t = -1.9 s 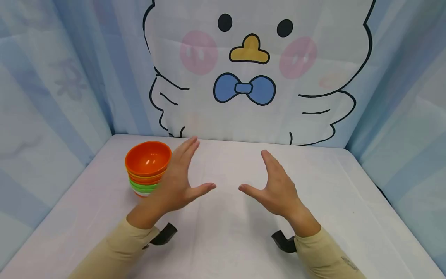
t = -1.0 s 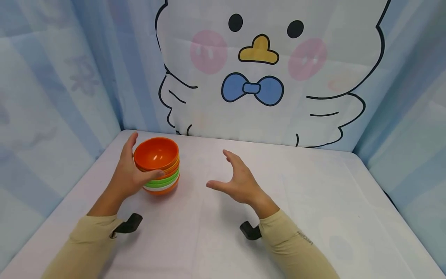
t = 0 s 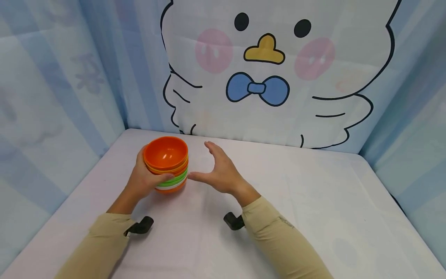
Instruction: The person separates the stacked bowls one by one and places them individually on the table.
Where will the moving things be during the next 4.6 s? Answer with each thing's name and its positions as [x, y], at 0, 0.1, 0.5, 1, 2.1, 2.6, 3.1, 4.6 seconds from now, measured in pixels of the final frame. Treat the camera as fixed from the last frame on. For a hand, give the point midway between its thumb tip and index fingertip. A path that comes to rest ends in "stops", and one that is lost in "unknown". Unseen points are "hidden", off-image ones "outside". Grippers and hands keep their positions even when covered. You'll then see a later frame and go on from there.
red-orange plastic bowl: [166, 153] [169, 153] [177, 151] [175, 151] [196, 130] [222, 129] [231, 140] [225, 138]
stack of colorful bowls: [170, 181] [174, 181] [181, 180] [180, 180] [179, 179] [179, 178] hidden [176, 176]
left hand: [167, 156] [170, 156] [177, 155] stops
right hand: [198, 157] [198, 156] [189, 151] [180, 151] [203, 130] [228, 130] [237, 141] [234, 140]

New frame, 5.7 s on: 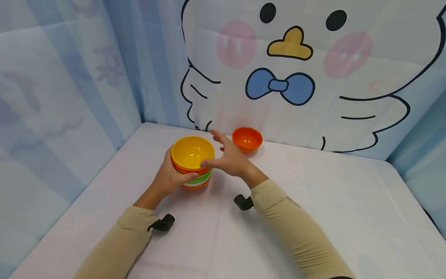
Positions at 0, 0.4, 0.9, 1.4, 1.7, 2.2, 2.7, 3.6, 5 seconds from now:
yellow plastic bowl: [192, 153] [192, 153] [192, 152] [217, 135] [249, 131] [276, 135] [282, 143] stops
right hand: [207, 145] [200, 151] [200, 148] [225, 133] [254, 131] [280, 136] [287, 144] [284, 145] [289, 139]

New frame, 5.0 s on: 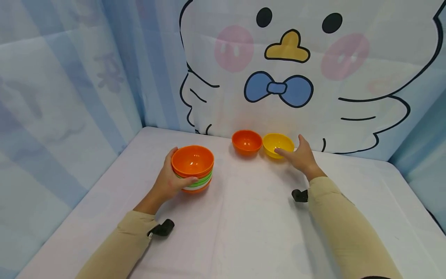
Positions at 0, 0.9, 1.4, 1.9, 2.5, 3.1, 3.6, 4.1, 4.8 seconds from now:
orange plastic bowl: [192, 160] [192, 160] [191, 161] [192, 161] [193, 158] [214, 144] [242, 152] [244, 164] [244, 166]
right hand: [288, 141] [210, 154] [199, 157] [199, 157] [200, 156] [221, 144] [246, 151] [247, 163] [248, 164]

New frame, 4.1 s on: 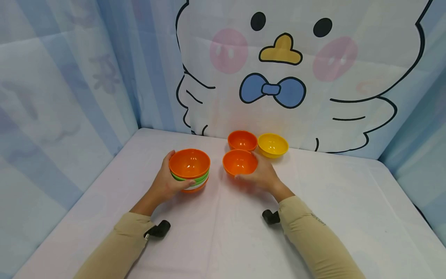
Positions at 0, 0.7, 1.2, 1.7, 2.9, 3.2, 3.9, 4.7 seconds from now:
orange plastic bowl: [189, 164] [189, 164] [189, 164] [189, 164] [188, 164] [188, 163] [197, 156] [249, 150]
right hand: [242, 162] [244, 164] [244, 164] [244, 158] [194, 161] [194, 161] [202, 153] [252, 149]

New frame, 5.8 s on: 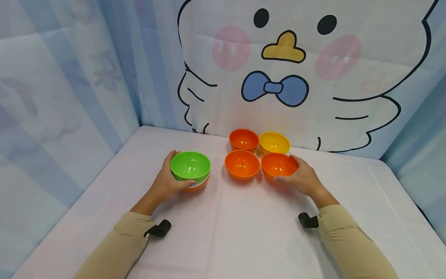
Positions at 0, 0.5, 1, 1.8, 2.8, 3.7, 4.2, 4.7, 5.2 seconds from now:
green plastic bowl: [190, 166] [190, 166] [190, 166] [190, 166] [190, 166] [189, 165] [196, 158] [218, 160] [239, 173]
right hand: [283, 165] [282, 167] [282, 167] [266, 157] [201, 162] [196, 161] [202, 155] [223, 158] [243, 172]

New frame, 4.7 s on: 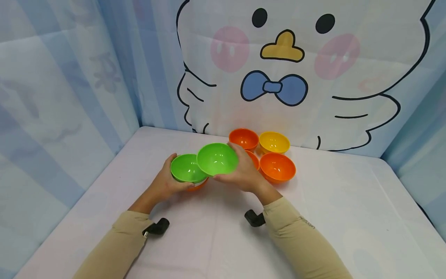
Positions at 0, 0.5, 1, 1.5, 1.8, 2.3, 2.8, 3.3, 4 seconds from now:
green plastic bowl: [217, 160] [238, 172] [240, 188] [240, 195] [240, 195] [240, 195] [237, 198] stops
right hand: [222, 158] [242, 171] [243, 187] [243, 194] [244, 195] [245, 195] [249, 185] [219, 165] [198, 165]

